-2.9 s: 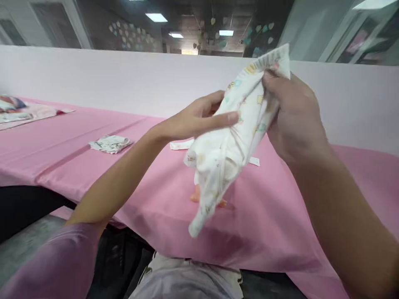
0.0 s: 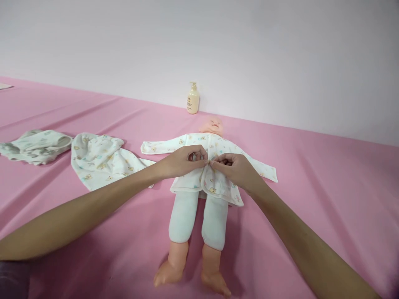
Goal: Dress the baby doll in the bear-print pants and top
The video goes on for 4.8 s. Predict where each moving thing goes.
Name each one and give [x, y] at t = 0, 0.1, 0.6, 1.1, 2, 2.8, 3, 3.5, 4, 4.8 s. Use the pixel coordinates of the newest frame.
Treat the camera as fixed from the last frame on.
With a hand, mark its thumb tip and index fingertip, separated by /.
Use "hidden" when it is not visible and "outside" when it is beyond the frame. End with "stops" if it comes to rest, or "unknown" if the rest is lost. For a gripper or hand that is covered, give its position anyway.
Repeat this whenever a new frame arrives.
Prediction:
left hand: [209, 162]/[205, 164] [208, 162]/[204, 164] [209, 162]/[207, 164] [213, 145]/[204, 150] [212, 146]/[209, 148] [211, 144]/[209, 146] [212, 143]/[208, 145] [214, 135]/[208, 139] [212, 133]/[210, 134] [212, 135]/[208, 133]
right hand: [208, 162]/[213, 168] [208, 162]/[213, 167] [212, 161]/[212, 165] [210, 147]/[212, 150] [210, 147]/[212, 149] [213, 146]/[213, 150] [219, 143]/[216, 146] [213, 135]/[215, 139] [212, 135]/[215, 138] [208, 142]/[220, 137]

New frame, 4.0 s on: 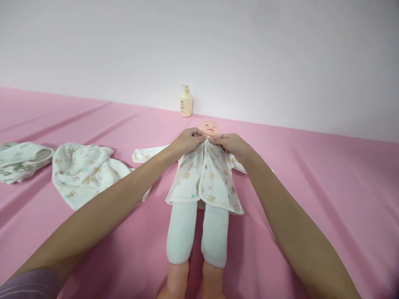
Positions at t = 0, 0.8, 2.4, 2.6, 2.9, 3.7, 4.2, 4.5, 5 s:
white bear-print baby top: [204, 174] [204, 181] [215, 180] [213, 179] [213, 208] [207, 202] [203, 174] [207, 159] hidden
baby doll with white cloth body: [202, 197] [202, 197] [202, 197] [202, 197] [202, 197] [202, 185] [203, 181] [210, 167] [209, 164]
right hand: [208, 139]/[210, 143] [204, 147]/[216, 141] [269, 194]/[270, 198] [273, 197]/[281, 207] [272, 199]/[289, 213] [227, 157]/[224, 145] [229, 157]/[225, 147] [232, 149]/[228, 140] [247, 173]/[244, 158]

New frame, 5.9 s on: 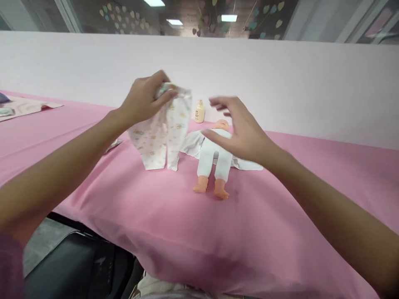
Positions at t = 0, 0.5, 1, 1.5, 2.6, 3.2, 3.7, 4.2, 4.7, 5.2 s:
white bear-print baby pants: [162, 126] [242, 139] [248, 127] [231, 154] [241, 153] [238, 153] [226, 149] [228, 153] [237, 152] [240, 151]
left hand: [177, 92]/[172, 89] [220, 77]/[196, 79] [272, 61]/[261, 70] [262, 104]/[248, 104] [234, 132]/[223, 123] [229, 150]/[222, 135] [230, 106]/[223, 118] [232, 121]/[228, 119] [229, 136]/[231, 130] [218, 155]/[228, 124]
right hand: [205, 133]/[209, 109] [249, 65]/[277, 45] [296, 82]/[295, 94] [242, 158]/[232, 142] [248, 132]/[241, 128] [243, 130]/[234, 130] [232, 154]/[225, 144] [235, 157]/[227, 147] [245, 147]/[229, 136] [253, 142]/[235, 137]

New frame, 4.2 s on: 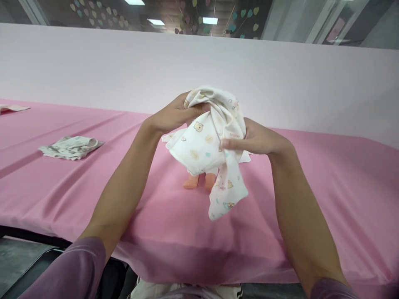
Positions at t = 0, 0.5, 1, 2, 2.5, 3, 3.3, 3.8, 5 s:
white bear-print baby pants: [212, 141] [221, 139] [224, 138] [200, 193] [200, 193] [198, 184] [199, 173] [201, 177] [205, 179]
baby doll with white cloth body: [200, 178] [200, 178] [200, 178] [200, 178] [200, 178] [204, 149] [203, 144] stops
left hand: [214, 109]/[211, 109] [211, 124]/[215, 120] [202, 143]/[211, 113] [187, 183]/[186, 188] [188, 180]/[188, 186] [189, 163]/[191, 161] [188, 156]/[188, 152] [190, 161]/[190, 156] [213, 164]/[211, 163]
right hand: [219, 145]/[212, 137] [227, 133]/[213, 126] [235, 128]/[219, 126] [199, 181]/[203, 179] [196, 181]/[201, 186] [191, 175]/[195, 166] [201, 160]/[201, 150] [202, 169]/[201, 157] [217, 161]/[215, 151]

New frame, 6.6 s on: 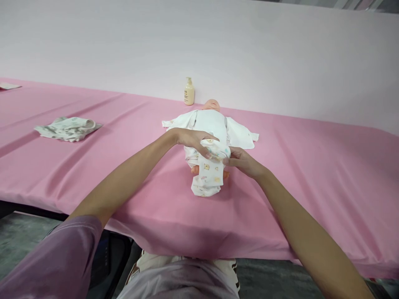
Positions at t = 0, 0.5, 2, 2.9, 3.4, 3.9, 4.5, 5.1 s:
white bear-print baby pants: [208, 166] [206, 165] [217, 159] [216, 159] [212, 162] [213, 156] [213, 156] [216, 159]
left hand: [207, 159]/[216, 155] [211, 152]/[212, 148] [208, 162]/[216, 159] [210, 157]/[222, 151] [217, 150]/[221, 150] [207, 158]/[214, 153] [205, 163]/[220, 156] [212, 162]/[215, 160]
right hand: [220, 161]/[216, 158] [217, 168]/[209, 161] [228, 149]/[223, 159] [225, 144]/[215, 151] [225, 179]/[214, 169] [223, 147]/[214, 149] [226, 145]/[213, 146] [228, 174]/[216, 162]

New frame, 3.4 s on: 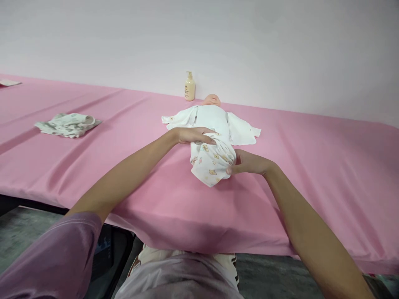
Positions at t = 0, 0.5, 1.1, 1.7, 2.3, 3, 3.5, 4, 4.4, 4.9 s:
white bear-print baby pants: [213, 158] [214, 152] [214, 152] [217, 155] [216, 154] [216, 152] [216, 152] [217, 160] [225, 174] [224, 172]
left hand: [218, 145]/[221, 146] [208, 153]/[215, 149] [205, 158]/[221, 151] [213, 158]/[215, 156] [206, 161]/[220, 155] [216, 149]/[225, 150] [215, 140]/[217, 146] [217, 163]/[224, 159] [225, 168]/[226, 159] [220, 167]/[216, 158]
right hand: [225, 175]/[214, 165] [224, 142]/[215, 145] [227, 140]/[213, 142] [229, 170]/[216, 158] [230, 155]/[219, 155] [234, 142]/[220, 144] [225, 153]/[217, 145] [227, 158]/[231, 157] [237, 176]/[240, 175] [235, 169]/[241, 174]

